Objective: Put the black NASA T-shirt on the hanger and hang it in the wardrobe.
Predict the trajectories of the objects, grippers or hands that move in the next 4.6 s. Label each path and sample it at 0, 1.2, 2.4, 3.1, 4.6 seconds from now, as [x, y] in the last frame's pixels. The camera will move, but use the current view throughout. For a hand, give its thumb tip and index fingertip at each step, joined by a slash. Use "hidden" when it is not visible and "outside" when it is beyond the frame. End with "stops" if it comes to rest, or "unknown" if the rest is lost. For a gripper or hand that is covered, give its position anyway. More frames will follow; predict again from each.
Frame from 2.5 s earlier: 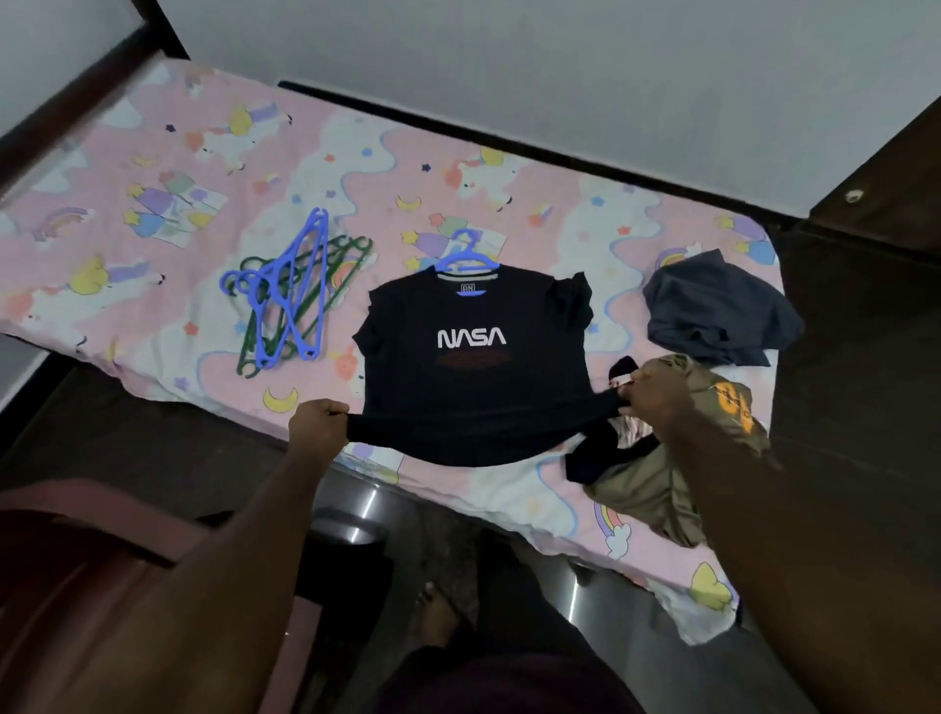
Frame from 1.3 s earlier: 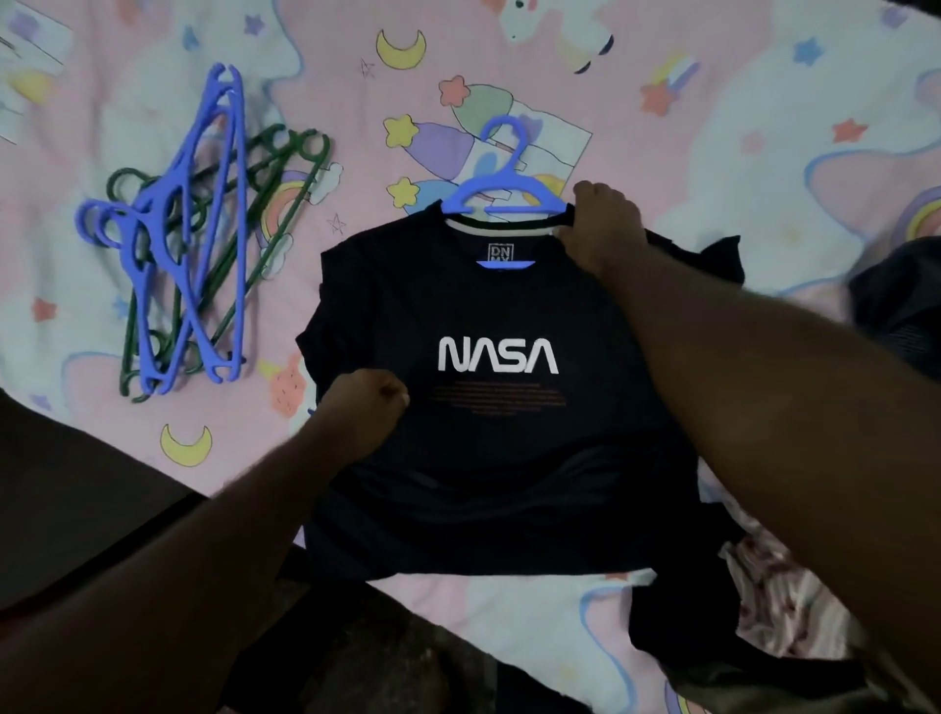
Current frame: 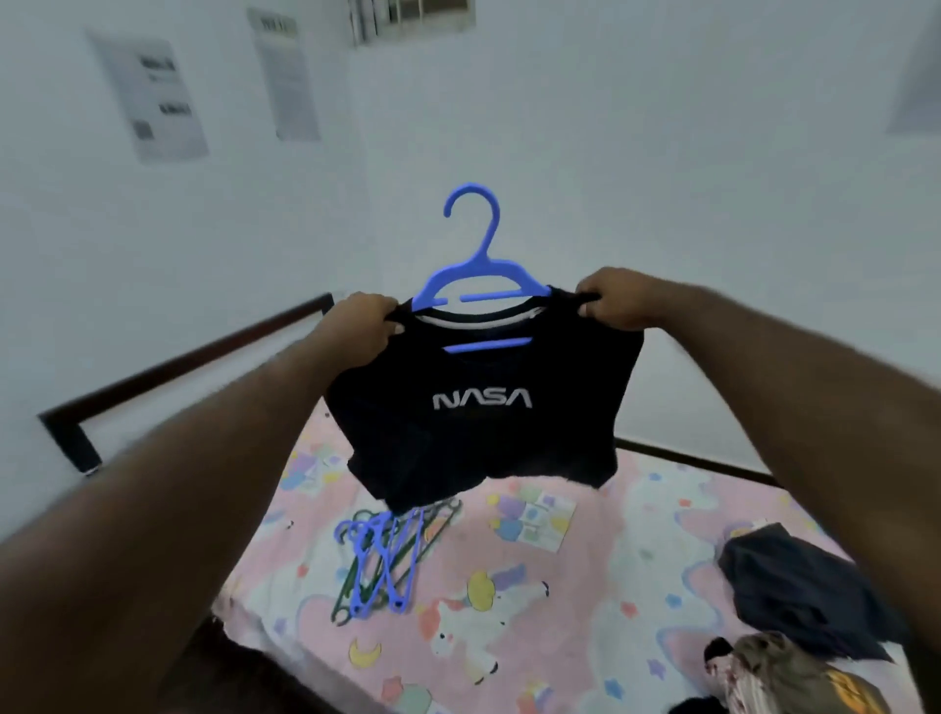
black NASA T-shirt: [482, 412] [562, 367] [534, 355] [544, 334] [583, 653]
blue plastic hanger: [479, 269] [551, 5] [495, 27] [493, 45] [603, 710]
left hand: [397, 324]/[393, 321] [423, 58]/[408, 69] [396, 59]/[395, 68] [393, 113]/[390, 120] outside
right hand: [584, 309]/[579, 310] outside/[642, 13] [652, 68]/[636, 74] [626, 88]/[625, 90] outside

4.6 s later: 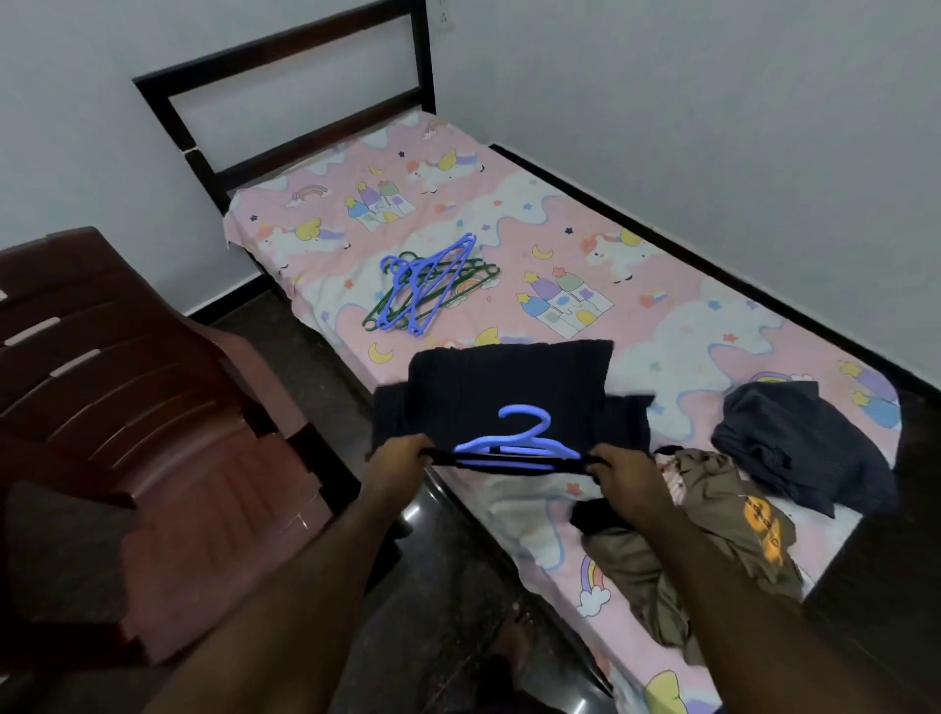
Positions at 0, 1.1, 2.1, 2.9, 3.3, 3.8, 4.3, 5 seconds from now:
black NASA T-shirt: [509, 395] outside hidden hidden hidden hidden hidden hidden
blue plastic hanger: [518, 440] outside hidden hidden hidden hidden hidden hidden
left hand: [421, 459]/[430, 456] outside unknown
right hand: [594, 469]/[591, 474] outside/[10, 472] unknown

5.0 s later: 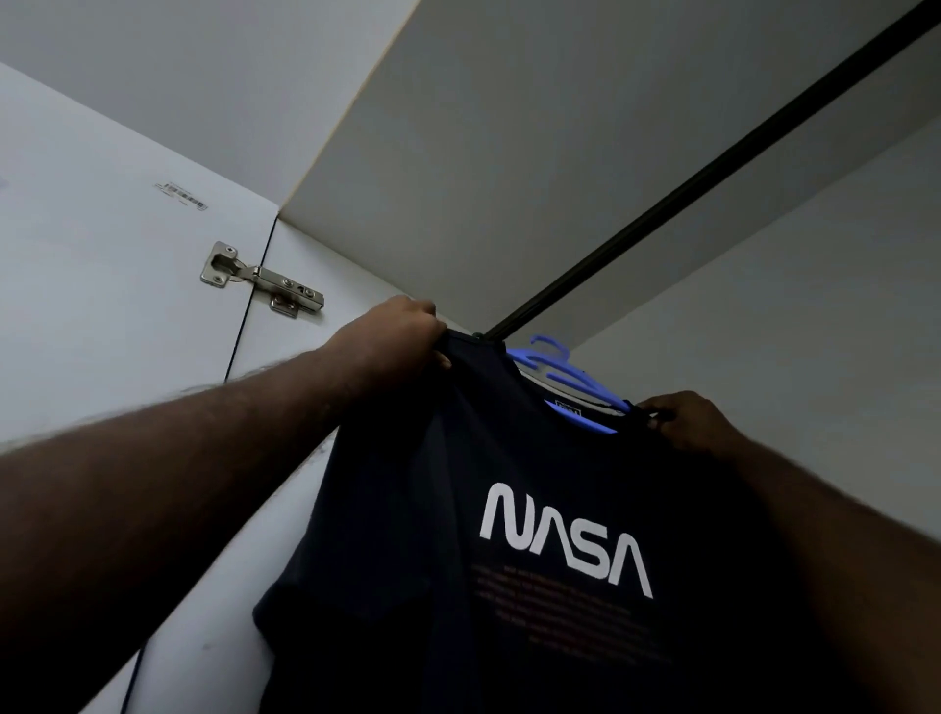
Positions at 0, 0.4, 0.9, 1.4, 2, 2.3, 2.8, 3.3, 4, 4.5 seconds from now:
black NASA T-shirt: [551, 567] [517, 551] [494, 584] [498, 575] [481, 589] [500, 646] [604, 711] outside outside outside
blue plastic hanger: [559, 368] [531, 346] [502, 360] stops
left hand: [454, 356]/[436, 337] [434, 336]/[418, 313] [418, 367]/[393, 338] [410, 345]/[377, 346] [333, 377]/[291, 389] [301, 360]/[279, 344] [531, 536]/[549, 505] [524, 616]/[456, 511] [377, 601]/[383, 629] [484, 530]/[452, 447]
right hand: [649, 426]/[633, 413] [601, 408]/[590, 396] [567, 430]/[557, 418] [567, 382]/[560, 373] [388, 403]/[402, 397] [388, 473]/[404, 467] [476, 428]/[502, 445] [552, 396]/[553, 405] [524, 503]/[532, 505] [507, 520]/[514, 520]

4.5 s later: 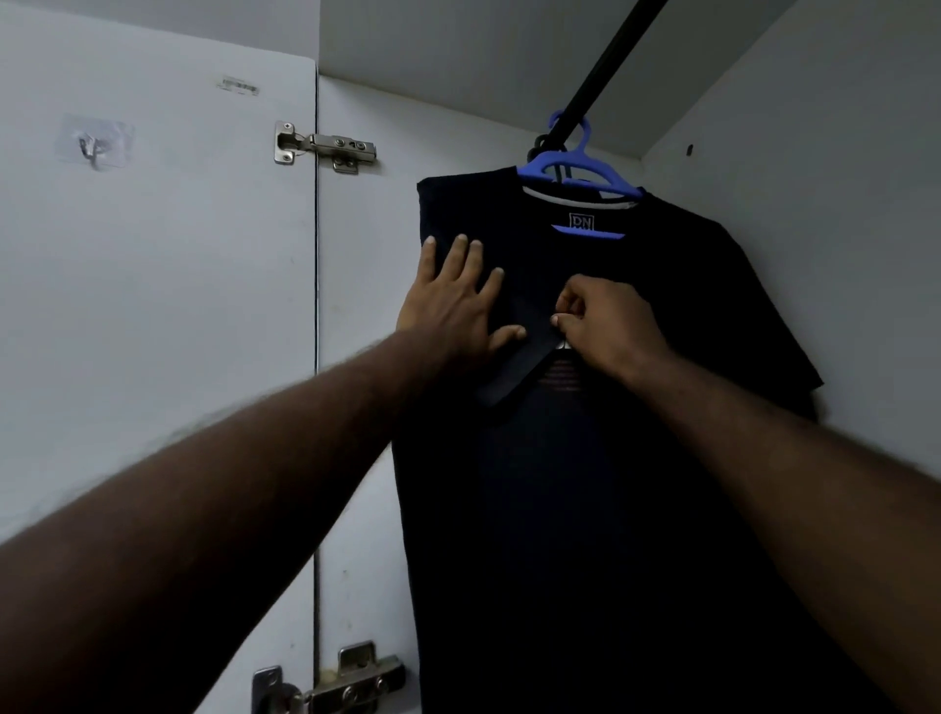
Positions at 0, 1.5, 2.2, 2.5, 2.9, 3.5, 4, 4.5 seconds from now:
black NASA T-shirt: [588, 456] [580, 401] [606, 397] [616, 395] [604, 395] [599, 430] [578, 489] [595, 488]
left hand: [524, 322]/[498, 260] [648, 295]/[651, 254] [677, 330]/[681, 311] [715, 242]/[718, 260] [660, 263]/[691, 241] [664, 361]/[665, 312] [636, 475]/[633, 436] [505, 457]/[510, 448]
right hand: [553, 314]/[559, 313] [747, 204]/[764, 227] [803, 268]/[818, 274] [755, 239]/[748, 237] [770, 296]/[773, 312] [739, 397]/[741, 399] [761, 478]/[781, 491] [830, 468]/[845, 491]

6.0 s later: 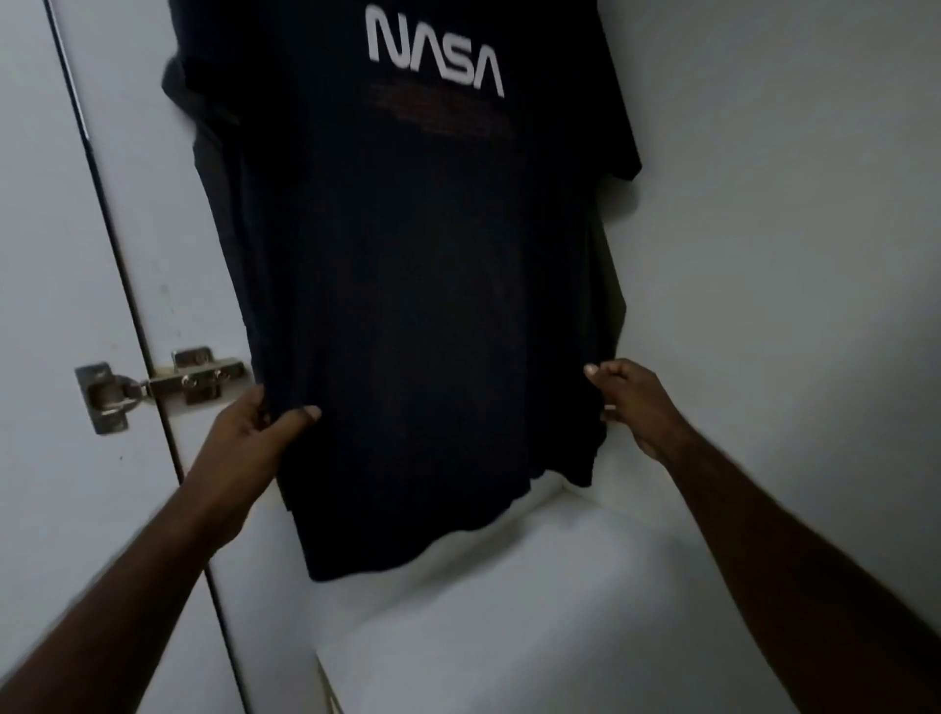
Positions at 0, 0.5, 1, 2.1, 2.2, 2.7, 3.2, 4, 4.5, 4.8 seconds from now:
black NASA T-shirt: [419, 265] [426, 322] [429, 342] [451, 343] [451, 342] [433, 349] [442, 362] [427, 423] [427, 423] hidden
left hand: [310, 408]/[317, 392] [314, 515]/[301, 518] [319, 572]/[315, 544] [233, 595]/[245, 577] [233, 600]/[253, 568] [248, 555]/[253, 544] [263, 565]/[265, 551] [422, 654]/[428, 654] outside unknown
right hand: [584, 367]/[585, 379] [587, 424]/[599, 421] [620, 480]/[611, 466] [700, 472]/[690, 458] [691, 477]/[683, 464] [639, 451]/[639, 455] [633, 465]/[616, 453] [640, 616]/[656, 627] outside unknown

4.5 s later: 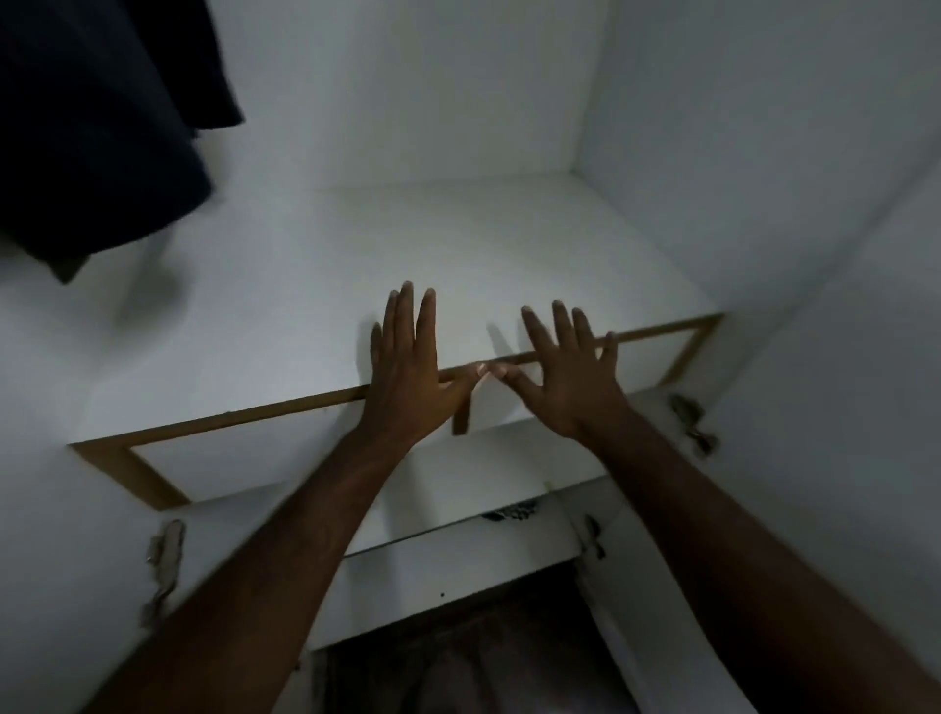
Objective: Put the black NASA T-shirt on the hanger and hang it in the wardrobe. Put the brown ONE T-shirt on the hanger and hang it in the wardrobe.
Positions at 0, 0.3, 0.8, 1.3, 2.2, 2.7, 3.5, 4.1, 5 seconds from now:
left hand: [484, 364]/[428, 296] [620, 565]/[589, 455] outside unknown
right hand: [501, 365]/[530, 309] [632, 578]/[678, 495] outside unknown

